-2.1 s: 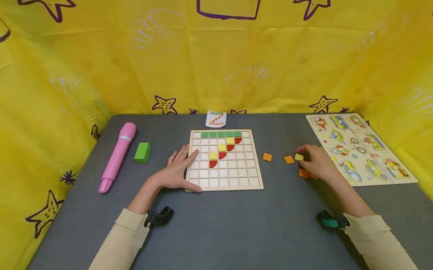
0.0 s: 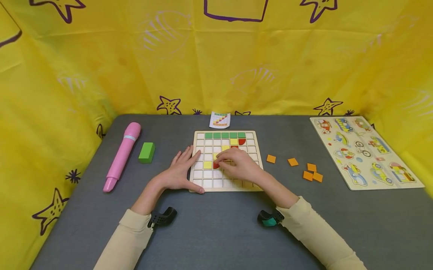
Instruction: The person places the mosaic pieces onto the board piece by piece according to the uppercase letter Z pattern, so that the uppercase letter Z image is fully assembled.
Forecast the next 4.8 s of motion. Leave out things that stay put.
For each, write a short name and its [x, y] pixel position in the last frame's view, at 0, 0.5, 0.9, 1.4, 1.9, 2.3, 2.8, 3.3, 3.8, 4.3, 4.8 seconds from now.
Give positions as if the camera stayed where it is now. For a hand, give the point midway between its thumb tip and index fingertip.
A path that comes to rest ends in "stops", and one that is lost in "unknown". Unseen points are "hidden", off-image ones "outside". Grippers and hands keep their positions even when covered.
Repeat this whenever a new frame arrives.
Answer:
orange square mosaic tile: [271, 159] [270, 159] [270, 158] [268, 156] [262, 154] [241, 162] [215, 173] [207, 173] stops
right hand: [216, 165] [268, 159] [271, 161] [267, 158] [262, 156] [241, 164] [216, 176] [206, 177] [217, 174] [244, 172] [277, 166]

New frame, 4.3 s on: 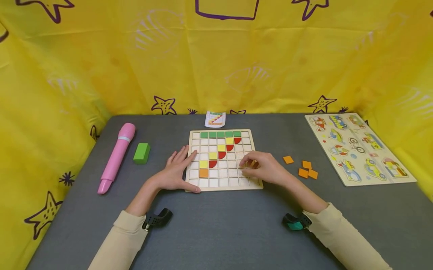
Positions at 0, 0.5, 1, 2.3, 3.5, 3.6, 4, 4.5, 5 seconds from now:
orange square mosaic tile: [288, 160] [288, 160] [288, 160] [250, 163] [213, 172] stops
right hand: [239, 171] [272, 165] [286, 161] [248, 166] [212, 175] [212, 175] [212, 176] [229, 174] [266, 170]

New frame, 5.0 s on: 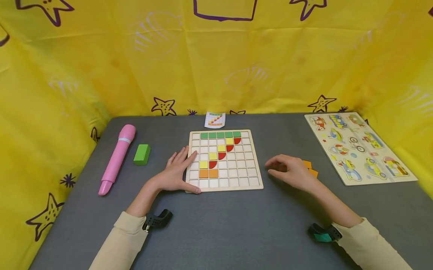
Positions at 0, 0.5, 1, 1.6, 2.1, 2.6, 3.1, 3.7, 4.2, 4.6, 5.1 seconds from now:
orange square mosaic tile: [303, 173] [303, 173] [302, 172] [284, 171] [258, 170] [235, 172] [223, 173] stops
right hand: [266, 170] [292, 172] [299, 173] [280, 171] [256, 171] [232, 174] [220, 175] [226, 173] [249, 172] [272, 170] [297, 166]

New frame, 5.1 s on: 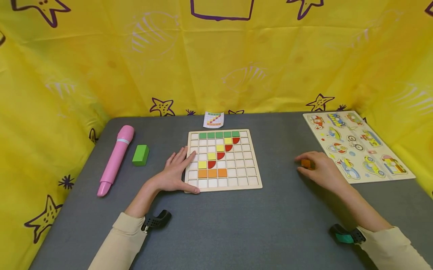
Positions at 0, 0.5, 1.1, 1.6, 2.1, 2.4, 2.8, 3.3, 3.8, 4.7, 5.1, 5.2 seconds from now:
orange square mosaic tile: [306, 163] [292, 163] [288, 164] [276, 163] [254, 167] [241, 170] [233, 172] stops
right hand: [296, 165] [290, 165] [287, 165] [276, 164] [253, 168] [240, 171] [232, 173] [231, 174] [249, 172] [298, 173] [308, 173] [308, 173]

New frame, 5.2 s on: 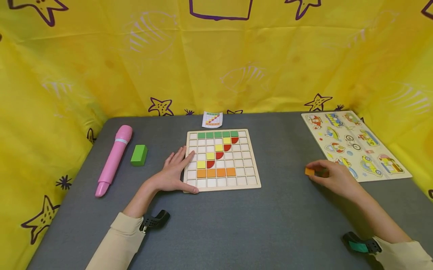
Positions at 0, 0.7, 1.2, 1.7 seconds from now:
orange square mosaic tile: [309, 172] [289, 169] [264, 168] hidden
right hand: [307, 172] [287, 169] [262, 169] unknown

